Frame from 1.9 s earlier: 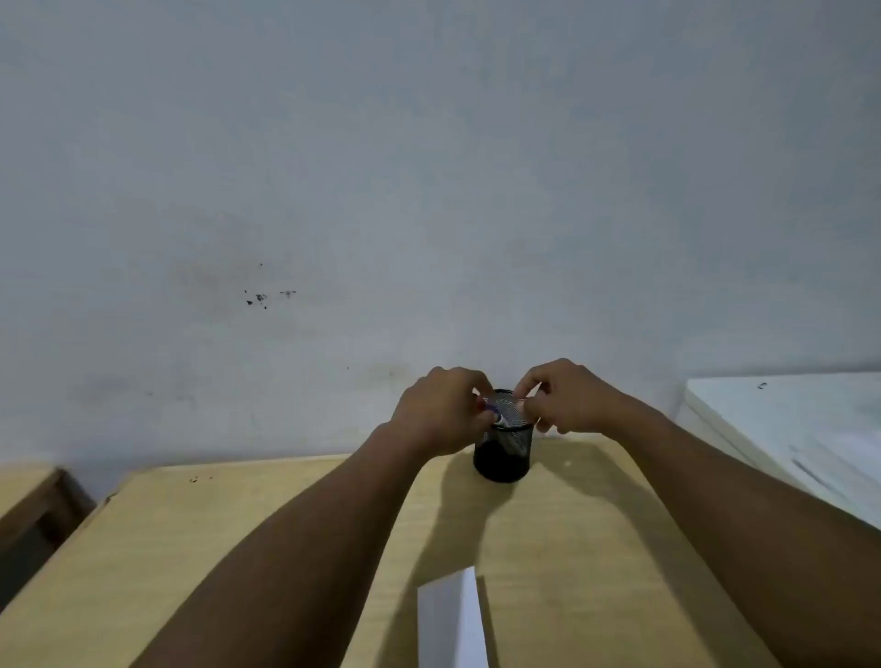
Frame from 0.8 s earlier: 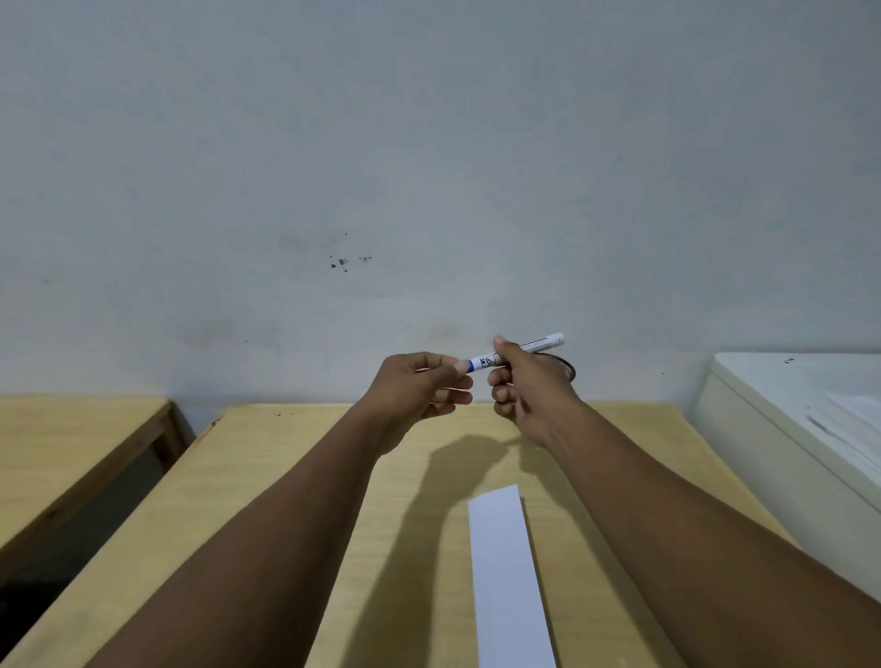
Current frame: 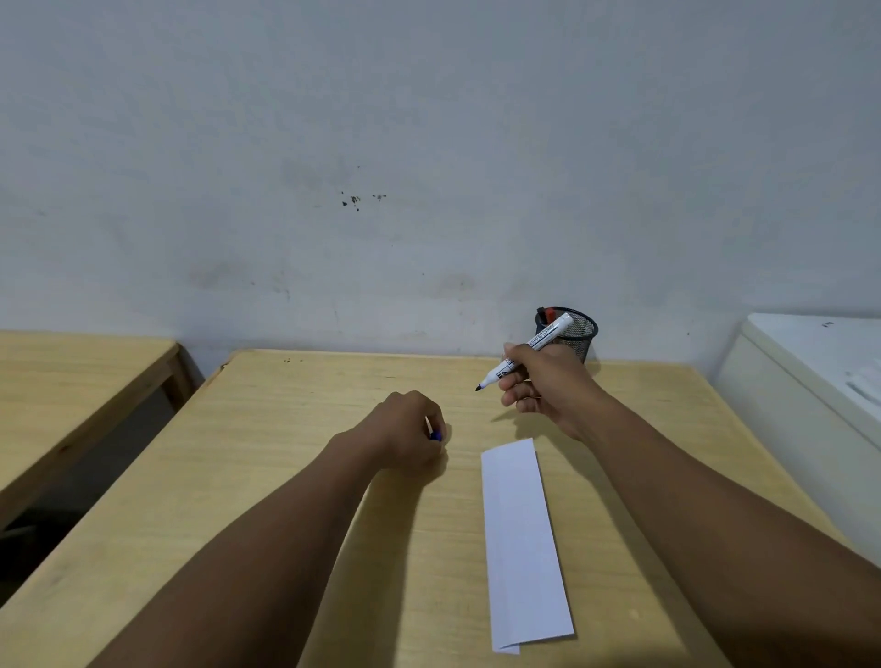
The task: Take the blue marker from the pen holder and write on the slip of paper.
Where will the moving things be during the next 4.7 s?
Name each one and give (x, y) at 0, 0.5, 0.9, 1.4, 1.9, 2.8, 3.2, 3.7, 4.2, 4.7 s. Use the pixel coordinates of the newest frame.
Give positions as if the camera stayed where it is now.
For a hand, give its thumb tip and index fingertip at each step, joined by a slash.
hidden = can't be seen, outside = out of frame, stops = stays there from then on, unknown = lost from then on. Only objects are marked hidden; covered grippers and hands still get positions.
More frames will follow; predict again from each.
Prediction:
blue marker: (526, 351) (547, 370) (542, 413) (533, 428) (537, 428) (551, 314) (560, 294) (566, 291) (564, 291) (570, 339)
blue marker cap: (435, 435) (437, 437) (439, 438) (438, 439) (439, 438) (460, 370) (488, 311) (508, 302) (535, 272) (563, 316)
left hand: (432, 441)/(441, 446) (508, 517)/(495, 449) (507, 517)/(485, 445) (503, 516)/(485, 446) (504, 518)/(484, 450) (453, 365)/(452, 373) (481, 308)/(486, 315) (504, 300)/(505, 310) (535, 265)/(530, 277) (554, 329)/(560, 318)
right hand: (506, 347)/(502, 370) (522, 373)/(519, 385) (522, 418)/(515, 434) (505, 434)/(504, 443) (513, 430)/(510, 442) (526, 321)/(513, 331) (535, 298)/(516, 310) (535, 287)/(526, 302) (587, 283)/(592, 306) (599, 313)/(600, 328)

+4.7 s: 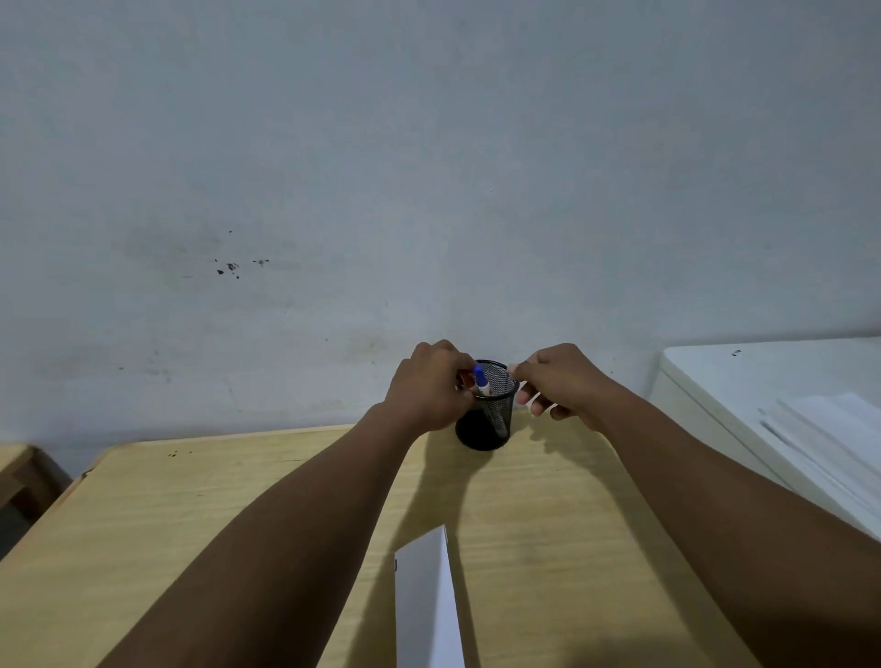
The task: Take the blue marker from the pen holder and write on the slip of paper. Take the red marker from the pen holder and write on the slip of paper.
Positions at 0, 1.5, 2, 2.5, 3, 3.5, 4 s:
blue marker: (489, 399) (467, 405) stops
blue marker cap: (479, 375) (455, 380) stops
red marker: hidden (415, 428) (466, 499) (465, 506) (471, 502) (476, 410) (476, 380)
red marker cap: hidden (326, 533) (358, 556) (363, 533) (368, 511) (373, 489) (399, 403)
left hand: (470, 390)/(477, 376) (341, 542)/(337, 544) (419, 608)/(382, 532) (425, 616)/(379, 521) (425, 613)/(379, 518) (371, 483)/(370, 490) (395, 399)/(405, 403)
right hand: (514, 369)/(518, 384) (392, 441)/(382, 448) (432, 511)/(432, 528) (426, 526)/(431, 536) (433, 519)/(435, 533) (437, 417)/(437, 432) (446, 385)/(440, 395)

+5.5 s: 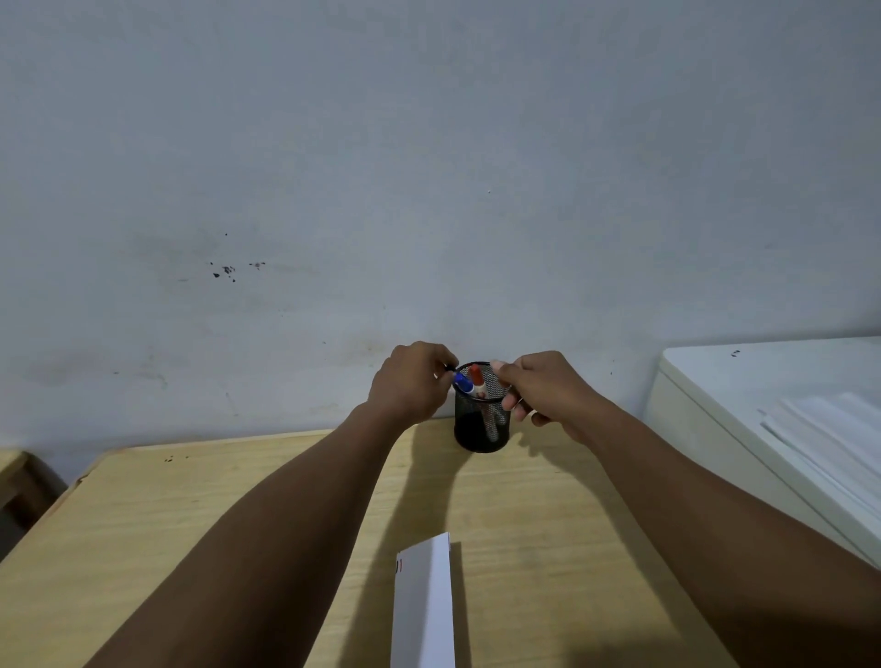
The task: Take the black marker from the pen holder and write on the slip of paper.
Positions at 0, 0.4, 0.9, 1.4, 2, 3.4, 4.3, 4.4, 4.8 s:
black marker: (460, 375) (428, 369) (393, 416) (437, 426) (470, 501) (474, 510) (480, 375) (486, 370) (487, 362)
black marker cap: (450, 368) (400, 351) (330, 438) (313, 516) (377, 553) (382, 557) (395, 388) (401, 381) (421, 374)
left hand: (450, 371)/(454, 365) (397, 341)/(397, 349) (322, 432)/(326, 450) (307, 513)/(297, 545) (386, 573)/(385, 547) (427, 618)/(394, 529) (388, 380)/(398, 391) (392, 375)/(402, 383) (416, 367)/(422, 378)
right hand: (497, 362)/(501, 389) (436, 365)/(439, 394) (359, 405)/(360, 433) (416, 436)/(407, 449) (434, 517)/(434, 532) (441, 527)/(442, 541) (449, 379)/(438, 390) (451, 374)/(439, 385) (454, 358)/(444, 374)

